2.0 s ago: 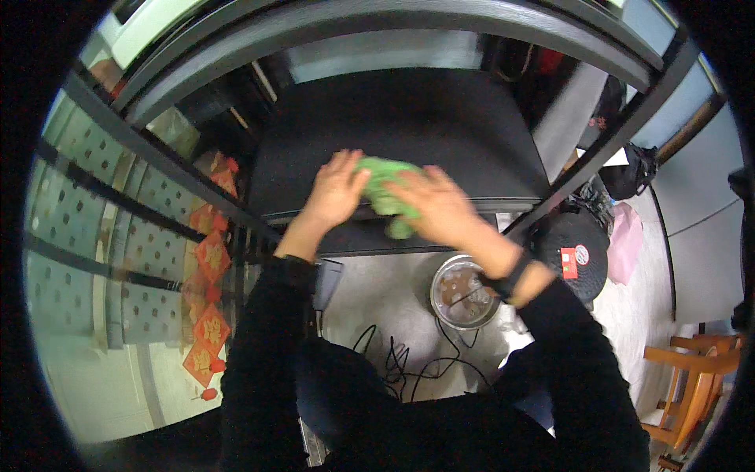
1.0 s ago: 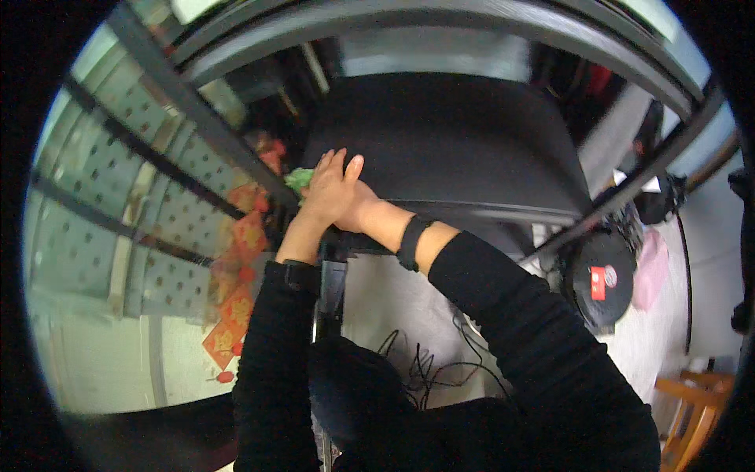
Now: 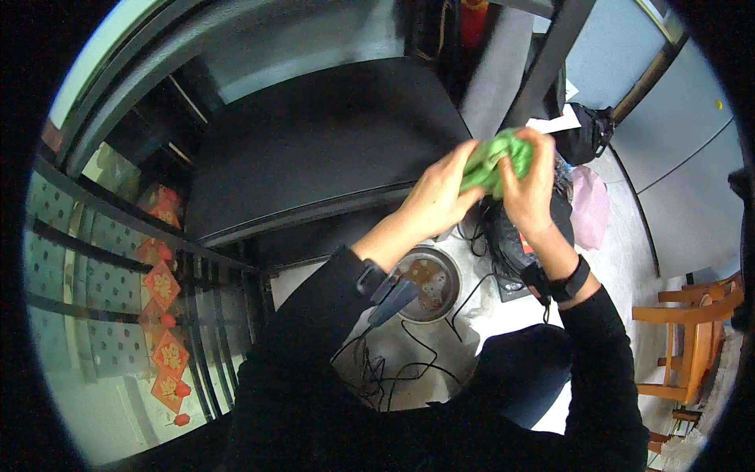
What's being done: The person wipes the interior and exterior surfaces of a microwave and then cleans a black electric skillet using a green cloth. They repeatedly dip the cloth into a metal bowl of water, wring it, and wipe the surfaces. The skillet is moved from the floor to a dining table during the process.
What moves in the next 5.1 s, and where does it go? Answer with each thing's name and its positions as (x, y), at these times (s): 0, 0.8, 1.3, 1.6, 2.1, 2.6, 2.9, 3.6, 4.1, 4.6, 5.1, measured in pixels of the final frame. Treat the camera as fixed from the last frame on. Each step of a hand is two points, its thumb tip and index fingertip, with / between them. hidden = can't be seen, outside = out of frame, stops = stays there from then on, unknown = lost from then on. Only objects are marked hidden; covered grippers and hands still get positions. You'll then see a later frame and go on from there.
green cloth: (497, 162) (546, 24) (510, 128) (512, 110) (542, 127) (564, 170) (653, 173) hidden hidden hidden hidden
left hand: (483, 191)/(476, 141) (525, 31)/(509, 23) (492, 133)/(480, 129) (495, 123)/(481, 115) (543, 115)/(532, 103) (591, 102)/(566, 109) (641, 38)/(621, 67) unknown
right hand: (507, 158)/(521, 132) (568, 25)/(582, 8) (527, 119)/(539, 96) (525, 105)/(527, 84) (542, 119)/(555, 110) (564, 163)/(571, 157) (657, 189)/(632, 183) unknown

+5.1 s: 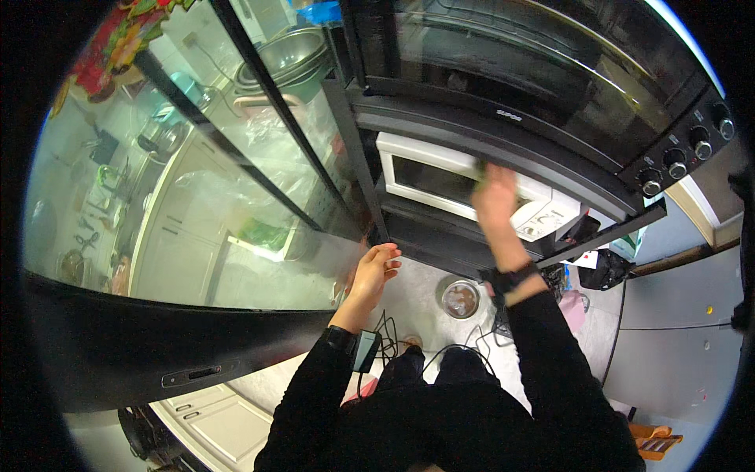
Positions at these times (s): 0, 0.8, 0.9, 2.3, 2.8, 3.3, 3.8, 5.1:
green cloth: (486, 175) (552, 227) (543, 235) (371, 194) (345, 130) (356, 164) hidden (389, 249)
left hand: (386, 249)/(392, 247) (430, 261)/(435, 257) (436, 261)/(440, 253) (367, 174)/(351, 169) (349, 129)/(324, 115) (365, 166)/(350, 157) (379, 207)/(370, 201) (384, 244)/(381, 243)
right hand: (487, 178)/(488, 164) (546, 229)/(547, 203) (539, 236)/(540, 210) (475, 301)/(468, 289) (443, 287)/(437, 279) (352, 162)/(345, 153) (368, 218)/(363, 208) (414, 263)/(410, 258)

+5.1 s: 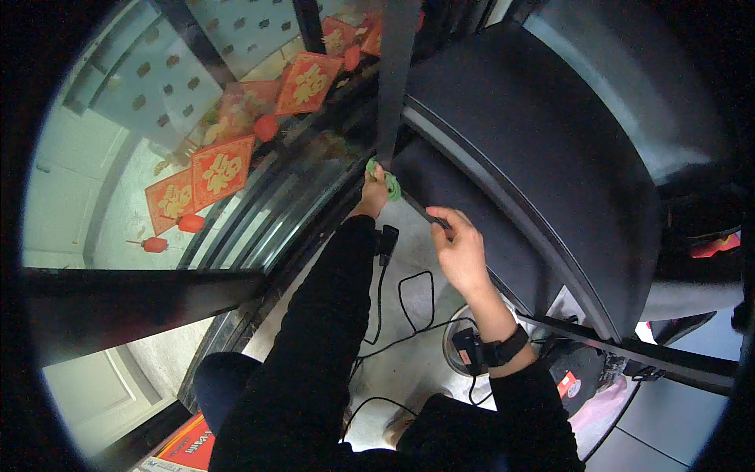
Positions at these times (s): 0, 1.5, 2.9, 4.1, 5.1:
green cloth: (385, 179) (413, 206) (445, 310) (534, 433) (528, 419)
left hand: (378, 164)/(373, 164) (418, 205)/(421, 201) (454, 287)/(457, 296) (536, 385)/(529, 375) (509, 343)/(514, 319)
right hand: (436, 225)/(430, 209) (462, 275)/(459, 266) (501, 345)/(493, 338) (542, 436)/(547, 430) (543, 419)/(543, 407)

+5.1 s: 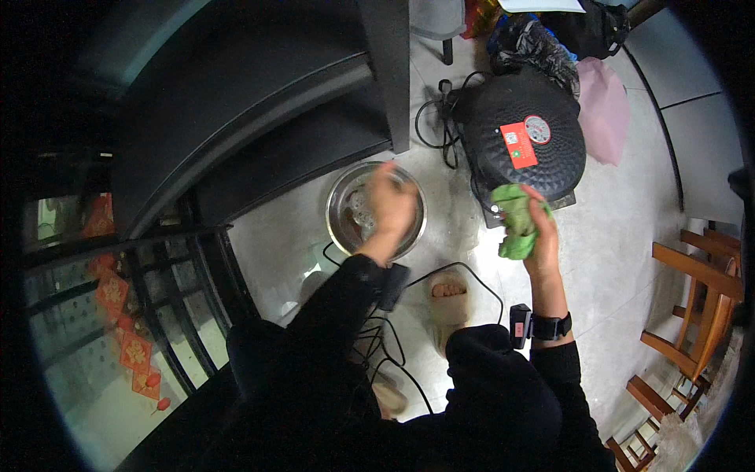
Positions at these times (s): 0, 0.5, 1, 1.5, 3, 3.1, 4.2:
green cloth: (517, 219) (437, 216) (447, 215) (470, 246) (404, 237) (411, 238) (404, 235)
metal bowl: (373, 211) (380, 213) (426, 226) (461, 241) (415, 231) stops
left hand: (408, 185)/(388, 164) (350, 236)/(351, 227) (377, 258)/(383, 240) (408, 271)/(417, 247) (396, 226)/(412, 220) (398, 224)/(411, 218) (394, 231)/(405, 226)
right hand: (531, 201)/(521, 188) (438, 222)/(452, 190) (420, 260)/(412, 214) (455, 243)/(452, 212) (407, 252)/(401, 231) (406, 239)/(405, 220) (398, 222)/(392, 214)

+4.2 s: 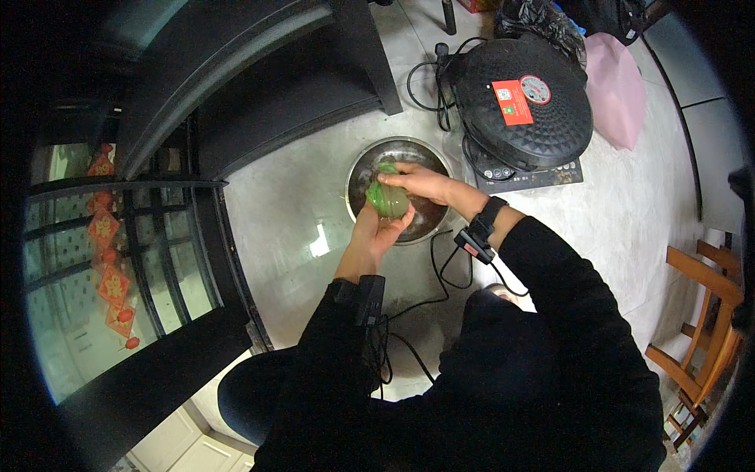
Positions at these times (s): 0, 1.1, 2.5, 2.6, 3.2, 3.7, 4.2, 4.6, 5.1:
green cloth: (387, 194) (382, 173) (382, 164) (382, 154) (398, 143) (361, 161) (518, 120) (576, 153) (553, 146)
red paper label: (512, 103) (512, 103) (512, 103) (512, 103) (512, 103) (512, 103) (513, 103) (513, 104) (529, 116)
left hand: (377, 189)/(388, 185) (392, 205)/(392, 196) (380, 184)/(370, 163) (373, 167)/(371, 154) (367, 158)/(363, 152) (316, 124)/(326, 128) (472, 112)/(473, 109) (511, 123)/(493, 86) (529, 110)/(522, 102)
right hand: (378, 177)/(377, 172) (380, 184)/(370, 150) (390, 180)/(384, 154) (393, 168)/(387, 142) (435, 93)/(429, 100) (403, 166)/(405, 146) (538, 99)/(519, 91) (592, 136)/(577, 128) (538, 116)/(539, 118)

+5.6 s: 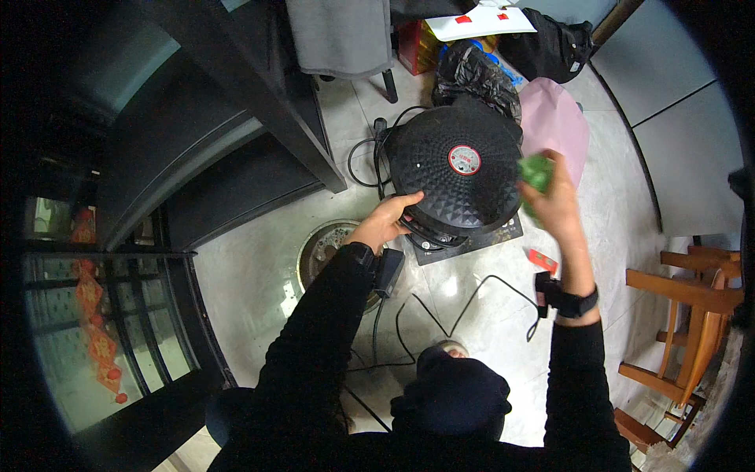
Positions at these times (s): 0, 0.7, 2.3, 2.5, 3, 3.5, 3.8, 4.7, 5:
green cloth: (536, 179) (421, 148) (442, 167) (441, 163) (422, 141) (435, 141) (432, 136) (455, 129) (492, 137)
right hand: (520, 189)/(538, 157) (437, 175)/(419, 162) (437, 190)/(426, 170) (434, 189)/(425, 170) (418, 164)/(406, 148) (421, 122)/(420, 118) (430, 130)/(417, 117) (450, 126)/(440, 113) (492, 128)/(489, 117)

